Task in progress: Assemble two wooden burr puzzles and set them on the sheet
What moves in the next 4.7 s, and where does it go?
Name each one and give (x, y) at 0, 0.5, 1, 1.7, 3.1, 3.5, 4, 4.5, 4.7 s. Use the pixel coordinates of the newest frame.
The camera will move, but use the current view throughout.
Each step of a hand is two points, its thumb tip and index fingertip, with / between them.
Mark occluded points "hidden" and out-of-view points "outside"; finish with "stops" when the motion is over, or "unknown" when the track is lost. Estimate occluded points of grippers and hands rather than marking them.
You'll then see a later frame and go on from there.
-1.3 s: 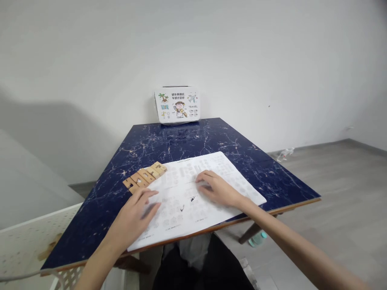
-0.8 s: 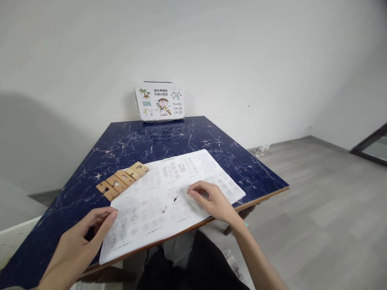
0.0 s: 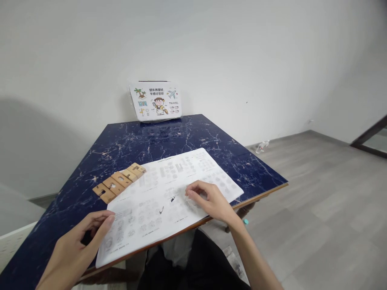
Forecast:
flat wooden puzzle piece with side notch: (104, 193) (104, 193) (104, 193) (108, 194) hidden hidden (167, 185) (165, 186) (163, 185)
flat wooden puzzle piece with C-shaped notch: (113, 186) (113, 186) (113, 186) (114, 187) (160, 193) (180, 188) (176, 185) (174, 188) (174, 188)
flat wooden puzzle piece with closed slot: (122, 180) (122, 180) (122, 180) (122, 181) (167, 187) (185, 184) stops
left hand: (112, 220)/(111, 218) (113, 220)/(111, 218) (113, 221)/(110, 218) (127, 190)/(108, 177) (174, 198)/(164, 178) (192, 194)/(185, 177) (176, 193)/(173, 171) (170, 199)/(169, 176) (168, 198)/(167, 174)
right hand: (189, 192)/(186, 195) (189, 192)/(186, 195) (190, 193)/(186, 195) (190, 193)/(186, 196) (190, 193)/(187, 196) (195, 184)/(194, 188) (194, 185)/(193, 189) (187, 184)/(187, 182) (183, 189)/(186, 182)

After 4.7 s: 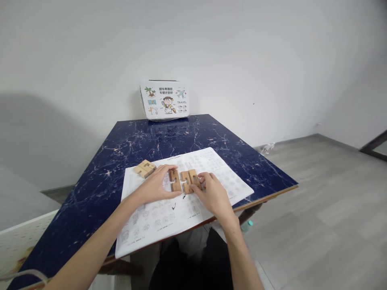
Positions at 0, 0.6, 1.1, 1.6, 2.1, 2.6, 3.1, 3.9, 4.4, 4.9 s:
flat wooden puzzle piece with side notch: (175, 180) (171, 182) (179, 169) (182, 168) (182, 170) (181, 170) (180, 171) stops
flat wooden puzzle piece with closed slot: (195, 179) (194, 176) (194, 165) (191, 164) (190, 166) (189, 166) (188, 167) (186, 168) (186, 169) (183, 172)
left hand: (180, 192)/(178, 170) (179, 194)/(175, 178) (174, 171)/(180, 169) (177, 172)/(182, 169) (178, 175)/(180, 170) (178, 175)/(180, 171) (178, 177)/(180, 173) (179, 176)/(181, 174) stops
right hand: (194, 185)/(197, 179) (201, 182)/(199, 183) (202, 171)/(195, 176) (194, 175)/(189, 166) (194, 176)/(188, 169) (195, 177)/(190, 169) (194, 178)/(189, 168) (193, 179)/(189, 173) (192, 179)/(189, 175) (190, 182)/(187, 179)

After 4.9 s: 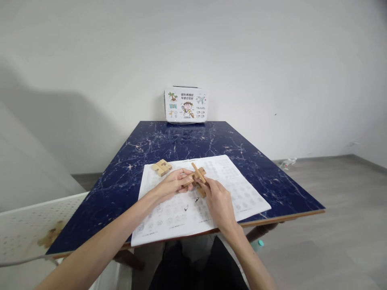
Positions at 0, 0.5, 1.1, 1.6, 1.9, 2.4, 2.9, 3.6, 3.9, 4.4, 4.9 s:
flat wooden puzzle piece with side notch: (198, 175) (197, 175) (198, 177) (195, 184) (193, 179) (192, 175) (187, 177) (189, 181) (188, 181) (189, 188) (189, 194)
flat wooden puzzle piece with C-shaped notch: (200, 189) (200, 189) (200, 189) (200, 189) (200, 189) (204, 189) (203, 186) (220, 180) (215, 178) (204, 180) (202, 186)
flat wooden puzzle piece with closed slot: (199, 173) (199, 173) (201, 174) (200, 178) (197, 174) (191, 167) (190, 168) (192, 172) (192, 173) (191, 179) (192, 185)
left hand: (196, 178)/(195, 177) (197, 176)/(193, 177) (193, 166)/(193, 173) (195, 171)/(199, 179) (194, 168)/(196, 176) (191, 165)/(193, 170) (188, 161)/(193, 172) (190, 164)/(194, 175) (191, 165)/(193, 176) (195, 171)/(198, 179) (196, 175)/(194, 185)
right hand: (205, 184)/(201, 181) (205, 182)/(201, 179) (210, 180)/(205, 178) (207, 182)/(200, 180) (208, 180)/(206, 175) (199, 189)/(202, 184) (200, 188)/(204, 188) (221, 174)/(216, 181) (217, 177)/(211, 178) (211, 180)/(207, 180) (210, 183)/(203, 186)

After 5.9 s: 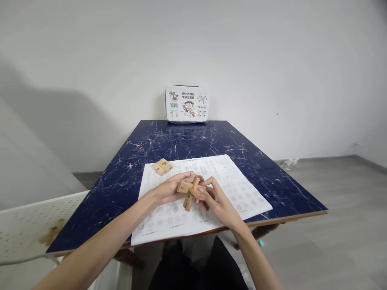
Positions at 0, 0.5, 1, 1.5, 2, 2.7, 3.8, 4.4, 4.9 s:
flat wooden puzzle piece with side notch: (190, 197) (190, 197) (210, 178) (228, 155) (225, 156) (228, 155) stops
flat wooden puzzle piece with C-shaped notch: (190, 189) (187, 192) (209, 178) (228, 155) (225, 156) (228, 155) stops
flat wooden puzzle piece with closed slot: (193, 188) (193, 188) (211, 180) (228, 155) (225, 156) (228, 155) stops
pale notched wooden block: (158, 169) (158, 169) (158, 169) (158, 169) (163, 168) (168, 168) (179, 169) (174, 157) (169, 156)
pale notched wooden block: (162, 167) (162, 167) (162, 167) (162, 167) (166, 166) (172, 166) (188, 177) stops
pale notched wooden block: (166, 164) (166, 164) (166, 164) (166, 164) (170, 164) (174, 165) (192, 168) (195, 162) (192, 168)
left hand: (196, 177)/(202, 180) (197, 177)/(201, 182) (188, 162)/(193, 165) (189, 165)/(190, 168) (179, 161)/(177, 161) (179, 170)/(167, 155) (184, 180)/(184, 161) (170, 150)/(180, 160) (165, 151)/(176, 157)
right hand: (201, 189)/(203, 190) (200, 192)/(203, 195) (217, 176)/(218, 184) (230, 154)/(234, 157) (223, 151)/(224, 153) (197, 166)/(197, 168) (191, 180)/(191, 164) (193, 172)/(194, 155) (191, 178)/(189, 161)

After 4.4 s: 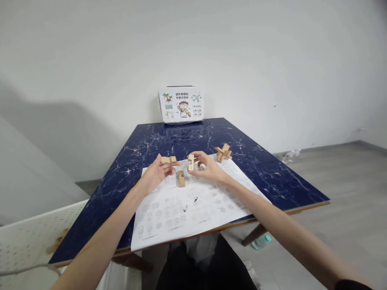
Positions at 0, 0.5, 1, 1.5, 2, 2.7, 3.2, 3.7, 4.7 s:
pale notched wooden block: (169, 160) (165, 159) (171, 160) (173, 161) (184, 163) (181, 167) (181, 168) (183, 170) (195, 159)
pale notched wooden block: (191, 163) (189, 169) (189, 171) (190, 165) (189, 162) (186, 165) (185, 167) (186, 169) (192, 158)
left hand: (164, 154)/(176, 163) (160, 154)/(172, 159) (169, 159)/(170, 164) (172, 163)/(176, 163) (187, 172)/(188, 161) (188, 177)/(182, 158) (185, 177)/(181, 161) (185, 179)/(183, 162) (187, 179)/(185, 166)
right hand: (189, 173)/(190, 156) (188, 179)/(186, 163) (189, 180)/(185, 165) (189, 176)/(186, 157) (188, 170)/(186, 155) (186, 174)/(185, 158) (184, 179)/(184, 161) (182, 181)/(183, 162) (189, 165)/(193, 152)

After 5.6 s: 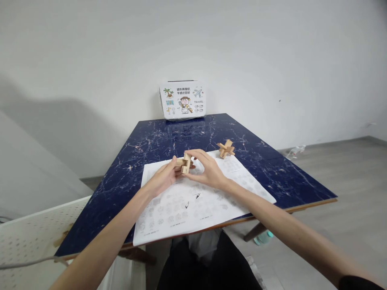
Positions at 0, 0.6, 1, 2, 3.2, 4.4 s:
pale notched wooden block: (189, 167) (187, 170) (187, 170) (191, 168) (171, 169) (186, 149)
pale notched wooden block: (180, 162) (179, 165) (179, 165) (176, 165) (164, 155) (172, 160)
pale notched wooden block: (186, 164) (186, 166) (186, 165) (186, 168) (161, 154) (168, 157)
left hand: (177, 155)/(193, 163) (180, 158)/(190, 170) (179, 158)/(190, 169) (184, 162)/(193, 174) (166, 154)/(165, 158) (172, 158)/(171, 152)
right hand: (185, 174)/(183, 154) (185, 176)/(183, 156) (185, 176)/(184, 156) (185, 176)/(181, 159) (179, 179)/(173, 167) (190, 141)/(182, 150)

